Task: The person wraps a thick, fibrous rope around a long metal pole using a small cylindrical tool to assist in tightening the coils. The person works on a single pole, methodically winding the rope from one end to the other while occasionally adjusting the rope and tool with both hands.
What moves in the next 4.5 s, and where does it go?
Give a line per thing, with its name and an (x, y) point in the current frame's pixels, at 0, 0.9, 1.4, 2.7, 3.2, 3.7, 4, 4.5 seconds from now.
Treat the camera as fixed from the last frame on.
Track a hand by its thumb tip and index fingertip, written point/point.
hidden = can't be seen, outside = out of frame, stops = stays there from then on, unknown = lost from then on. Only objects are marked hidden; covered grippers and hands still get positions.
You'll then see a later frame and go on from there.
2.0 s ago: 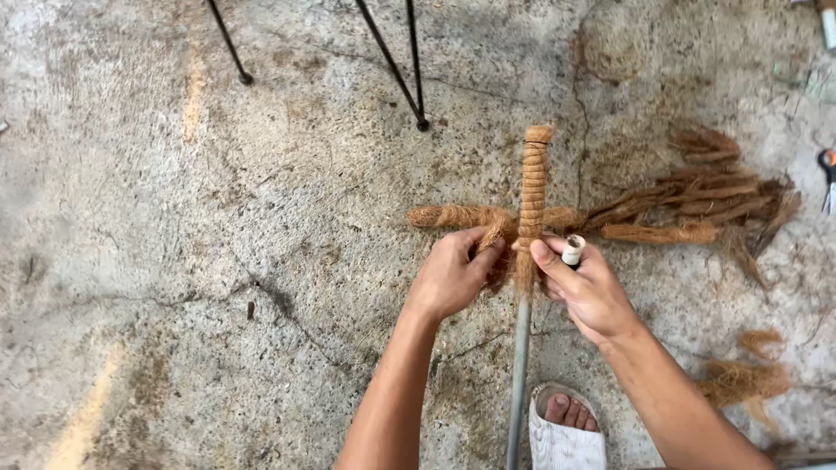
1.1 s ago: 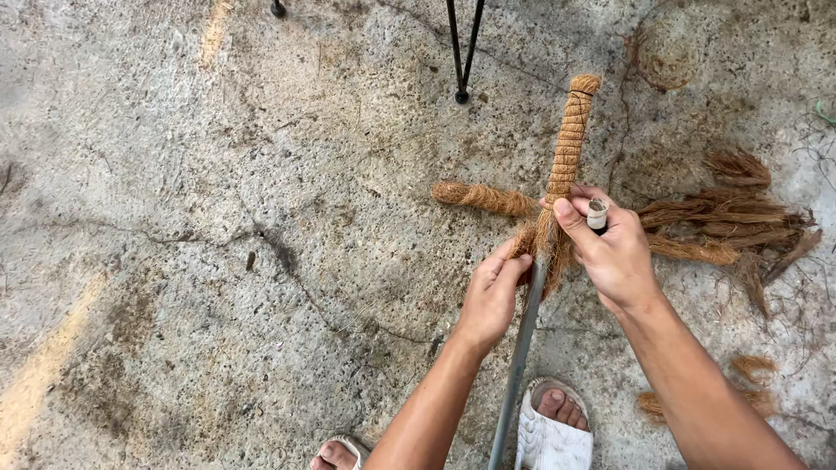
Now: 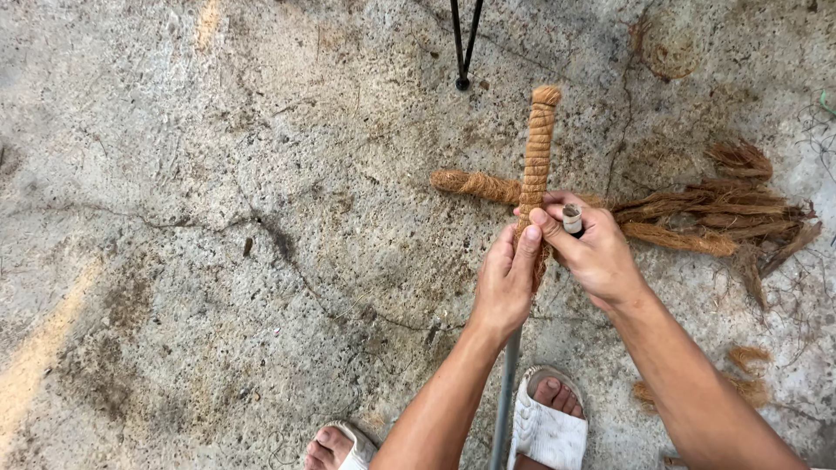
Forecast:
metal pole partly wrapped in coconut fiber: (524, 272) (552, 280) (541, 288) (536, 283) (525, 282) (528, 288) (524, 291) (531, 286)
small white tube spool with black thread: (572, 222) (617, 222) (603, 223) (595, 218) (574, 219) (563, 221) (557, 227) (587, 225)
small tuft of coconut fiber: (536, 257) (556, 260) (544, 269) (514, 264) (510, 255) (531, 260) (523, 264) (535, 255)
left hand: (535, 227)/(544, 230) (606, 269)/(561, 244) (526, 237)/(539, 250) (509, 237)/(525, 250) (506, 240)/(523, 249) (505, 244)/(515, 234) (527, 248)/(517, 245) (558, 249)/(540, 254)
right hand: (539, 217)/(530, 216) (573, 221)/(575, 237) (561, 222)/(570, 240) (556, 218)/(558, 227) (536, 218)/(549, 232) (527, 218)/(548, 236) (521, 227)/(535, 240) (547, 230)/(551, 244)

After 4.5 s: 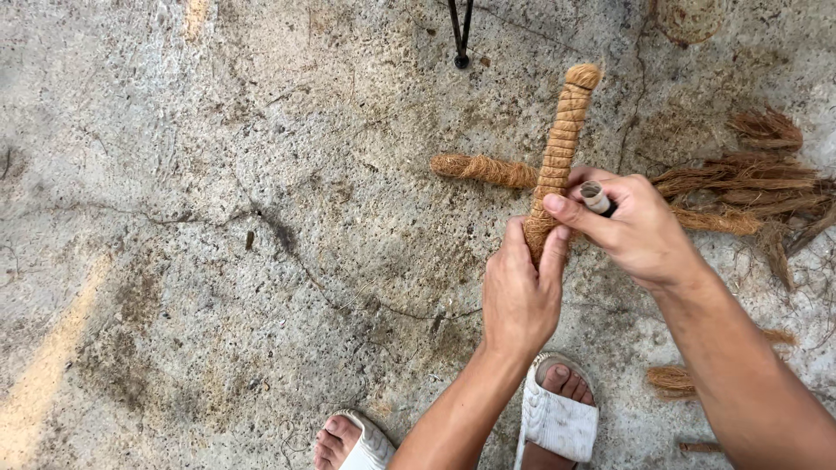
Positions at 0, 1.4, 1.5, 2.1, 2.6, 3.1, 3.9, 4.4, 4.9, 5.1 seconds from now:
metal pole partly wrapped in coconut fiber: (533, 268) (799, 390) (813, 326) (724, 390) outside (734, 450) (648, 343) (603, 192) (668, 349) (688, 434)
small white tube spool with black thread: (596, 200) hidden outside outside outside hidden hidden (814, 402) (647, 335) (728, 359)
small tuft of coconut fiber: (537, 235) (835, 386) outside (823, 467) outside hidden hidden hidden hidden hidden
left hand: (561, 228)/(543, 233) outside outside outside/(797, 417) outside unknown
right hand: (551, 207)/(556, 222) outside outside outside outside outside unknown

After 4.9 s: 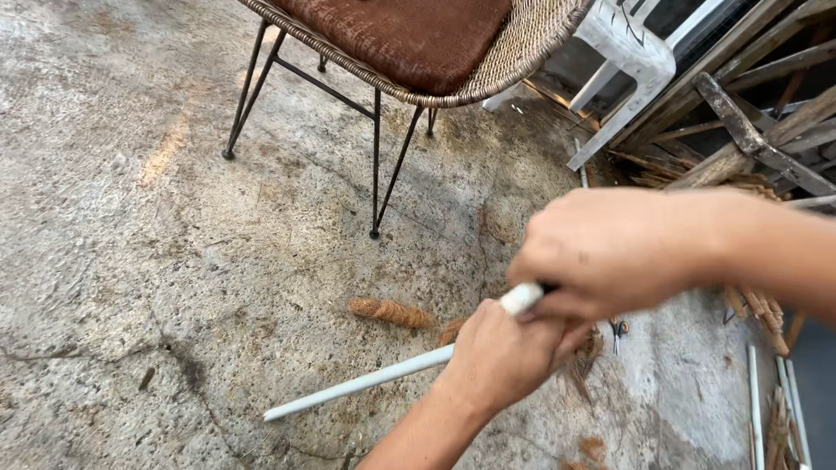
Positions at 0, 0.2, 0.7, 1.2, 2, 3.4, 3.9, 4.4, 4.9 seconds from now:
metal pole partly wrapped in coconut fiber: (536, 330) (556, 357) (489, 310) (459, 257) (577, 333) (431, 242) (516, 246) (648, 375) (595, 348)
small white tube spool with black thread: (528, 298) (553, 288) (560, 215) (596, 232) (530, 294) (566, 212) (494, 343) (619, 318) (650, 269)
left hand: (584, 336)/(559, 326) (598, 370)/(566, 341) (549, 308)/(538, 293) (493, 237)/(483, 230) (646, 327)/(606, 314) (460, 213)/(444, 220) (541, 238)/(514, 233) (690, 399)/(643, 384) (653, 367)/(603, 346)
right hand: (541, 314)/(562, 301) (551, 325)/(575, 316) (532, 248)/(554, 275) (545, 242)/(557, 275) (561, 288)/(580, 271) (523, 229)/(550, 258) (545, 323)/(566, 300) (639, 347)/(669, 336) (616, 284)/(642, 308)

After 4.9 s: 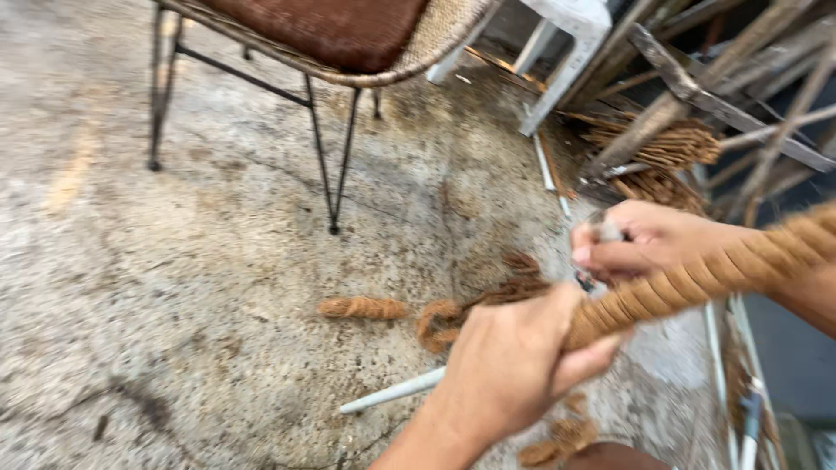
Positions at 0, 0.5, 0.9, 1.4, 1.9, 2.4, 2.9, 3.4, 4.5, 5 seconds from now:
metal pole partly wrapped in coconut fiber: (562, 330) (430, 212) (433, 218) (441, 221) (554, 297) (611, 375) (450, 228) (481, 220) (441, 280) (385, 221)
small white tube spool with black thread: (609, 235) (559, 193) (564, 203) (557, 276) (504, 303) (597, 280) (573, 198) (485, 336) hidden (501, 256)
left hand: (622, 344)/(570, 326) (440, 203)/(453, 212) (464, 212)/(450, 205) (469, 213)/(448, 195) (598, 297)/(583, 290) (678, 402)/(614, 375) (476, 229)/(453, 215) (501, 244)/(476, 220) (473, 290)/(460, 268) (400, 226)/(387, 195)
right hand: (577, 255)/(604, 276) (516, 200)/(524, 233) (522, 217)/(529, 249) (518, 281)/(545, 278) (551, 282)/(564, 265) (592, 316)/(631, 319) (535, 208)/(558, 245) (505, 318)/(541, 276) (498, 225)/(513, 250) (464, 274)/(503, 280)

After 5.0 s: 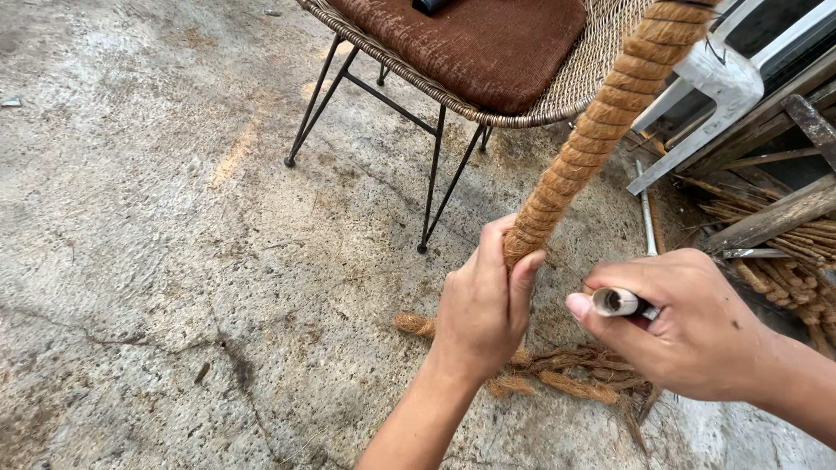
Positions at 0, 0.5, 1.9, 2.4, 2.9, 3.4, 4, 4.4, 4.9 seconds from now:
metal pole partly wrapped in coconut fiber: (521, 244) (668, 341) (679, 399) (547, 261) (577, 245) (729, 438) (694, 388) (538, 255) (528, 242)
small white tube spool with black thread: (620, 304) (608, 416) (655, 288) (672, 263) (584, 354) (658, 387) (688, 319) (618, 245) (574, 340)
left hand: (537, 251)/(526, 223) (686, 388)/(669, 356) (711, 425)/(691, 393) (559, 278)/(556, 268) (590, 257)/(571, 226) (737, 464)/(725, 413) (705, 412)/(692, 384) (548, 270)/(541, 267) (539, 255)/(529, 230)
right hand: (579, 312)/(616, 328) (685, 408)/(734, 409) (629, 320)/(678, 339) (629, 267)/(647, 311) (598, 364)/(627, 340) (698, 411)/(723, 394) (667, 341)/(689, 359) (584, 248)/(596, 273) (568, 335)/(573, 321)

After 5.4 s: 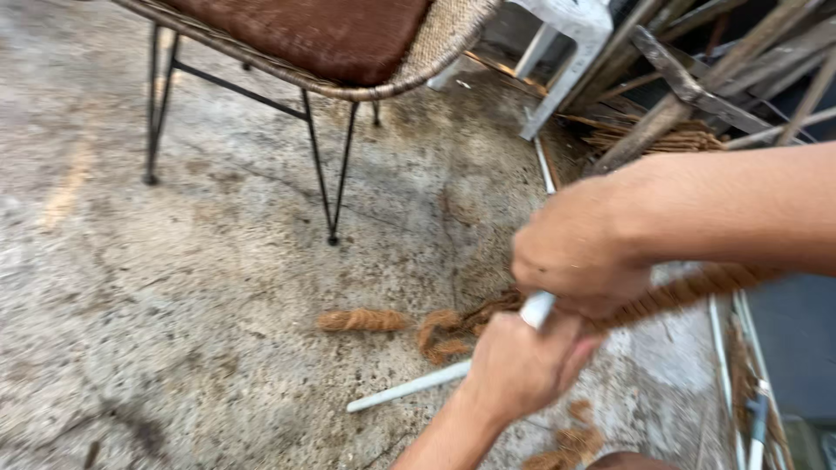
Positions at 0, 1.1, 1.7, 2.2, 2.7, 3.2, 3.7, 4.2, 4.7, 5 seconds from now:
metal pole partly wrapped in coconut fiber: (601, 319) (338, 317) (377, 412) (393, 431) (405, 424) (454, 394) (499, 386) (468, 353) (454, 363) (449, 369)
small white tube spool with black thread: (538, 308) (373, 293) (396, 378) (406, 387) (412, 384) (478, 365) (526, 370) (489, 329) (475, 334) (467, 338)
curved strip of coconut fiber: (440, 337) (440, 337) (440, 337) (440, 337) (440, 337) (440, 337) (496, 209) (492, 226) stops
left hand: (601, 348)/(575, 333) (329, 306)/(355, 295) (338, 331)/(327, 324) (362, 344)/(354, 342) (346, 334)/(343, 332) (385, 346)/(382, 342) (458, 311)/(454, 308) (440, 322)/(437, 324) (421, 329)/(417, 329) (431, 332)/(426, 333)
right hand: (583, 307)/(602, 296) (338, 302)/(339, 311) (369, 388)/(368, 393) (382, 398)/(385, 410) (389, 393)/(389, 403) (458, 367)/(454, 379) (511, 369)/(509, 371) (477, 330)/(465, 328) (462, 336)/(458, 344) (455, 341)/(452, 347)

